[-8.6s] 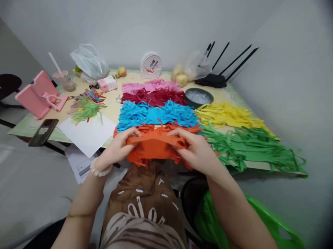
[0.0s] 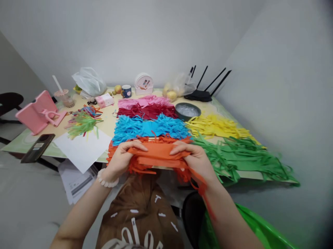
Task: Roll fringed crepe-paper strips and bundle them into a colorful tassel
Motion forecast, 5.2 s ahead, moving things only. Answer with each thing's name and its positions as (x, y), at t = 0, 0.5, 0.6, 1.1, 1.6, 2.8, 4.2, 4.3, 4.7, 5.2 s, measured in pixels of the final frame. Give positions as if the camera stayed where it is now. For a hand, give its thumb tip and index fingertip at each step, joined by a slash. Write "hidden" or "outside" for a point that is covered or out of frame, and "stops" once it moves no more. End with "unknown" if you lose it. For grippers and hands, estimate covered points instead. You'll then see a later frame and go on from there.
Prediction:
orange fringed crepe-paper strip: (158, 154) (157, 151) (158, 152) (155, 151) (156, 154) (157, 158) (153, 160) (151, 162) (153, 164) (147, 172)
left hand: (139, 153)/(145, 153) (140, 160)/(150, 140) (146, 153)/(152, 139) (149, 152)/(138, 157) (142, 153)/(147, 153) (146, 152)/(150, 154) (143, 161)/(148, 163) (144, 160)/(148, 161) (146, 164)/(147, 168) (142, 170)/(146, 168)
right hand: (177, 155)/(171, 156) (185, 156)/(175, 161) (186, 157)/(173, 162) (173, 170)/(160, 139) (170, 155)/(165, 155) (169, 156)/(166, 157) (165, 162)/(158, 163) (165, 164)/(156, 166) (159, 171)/(152, 159) (147, 169)/(147, 178)

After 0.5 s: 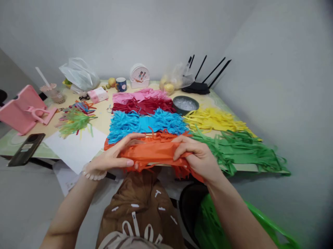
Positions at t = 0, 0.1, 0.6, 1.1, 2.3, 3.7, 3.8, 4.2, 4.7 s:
orange fringed crepe-paper strip: (155, 151) (155, 152) (153, 151) (153, 154) (155, 158) (150, 160) (149, 162) (150, 164) (145, 173)
left hand: (136, 163)/(147, 139) (143, 154)/(149, 138) (146, 153)/(134, 158) (139, 153)/(144, 153) (143, 152)/(147, 154) (140, 161)/(145, 164) (141, 161)/(145, 162) (143, 165)/(144, 168) (139, 171)/(144, 169)
right hand: (184, 156)/(174, 162) (185, 156)/(172, 163) (172, 171)/(157, 137) (168, 155)/(163, 155) (168, 155)/(165, 157) (163, 161)/(156, 163) (163, 164)/(154, 167) (157, 172)/(149, 159) (144, 170)/(145, 178)

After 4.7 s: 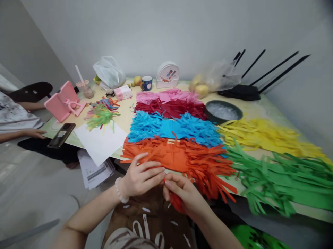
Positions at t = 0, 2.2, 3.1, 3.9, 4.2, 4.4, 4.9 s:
orange fringed crepe-paper strip: (165, 182) (174, 176) (158, 170) (157, 173) (158, 172) (155, 173) (148, 179)
left hand: (159, 179)/(165, 177) (167, 165)/(166, 173) (157, 164)/(158, 167) (154, 166)/(156, 165) (157, 169)/(157, 164) (155, 167)/(154, 170) (152, 175)/(153, 182)
right hand: (165, 179)/(164, 187) (222, 100)/(223, 103) (160, 162)/(160, 165) (159, 165)/(159, 165) (164, 164)/(164, 165) (158, 167)/(157, 167) (152, 166)/(151, 171)

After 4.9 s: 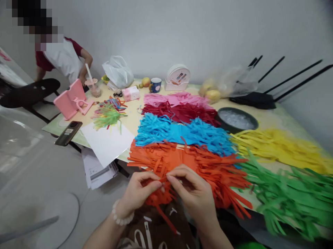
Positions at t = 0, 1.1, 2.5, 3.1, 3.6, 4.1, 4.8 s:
orange fringed crepe-paper strip: (162, 188) (102, 127) stops
blue fringed crepe-paper strip: hidden hidden (186, 132) (174, 114) (103, 86) (164, 153) (181, 163)
left hand: (166, 183)/(165, 191) (182, 137)/(184, 137) (180, 132)/(181, 132) (159, 106)/(161, 105) (84, 69)/(89, 75) (159, 154)/(160, 155) (166, 153)/(164, 157)
right hand: (166, 174)/(166, 180) (192, 140)/(187, 140) (194, 139)/(190, 135) (178, 130)/(179, 125) (194, 129)/(189, 124) (170, 159)/(165, 142) (202, 163)/(194, 160)

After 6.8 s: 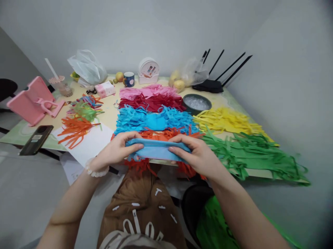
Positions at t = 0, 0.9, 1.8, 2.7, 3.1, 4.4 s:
blue fringed crepe-paper strip: (156, 149) (156, 149) (155, 151) (155, 158) (160, 158) (161, 147)
left hand: (145, 147)/(143, 148) (144, 148)/(142, 150) (144, 151)/(141, 152) (149, 159)/(154, 157) (148, 157)/(157, 158) (156, 142)/(160, 145)
right hand: (170, 147)/(169, 149) (169, 150)/(169, 152) (166, 152)/(165, 152) (170, 160)/(159, 166) (162, 157)/(155, 160) (185, 107)/(187, 107)

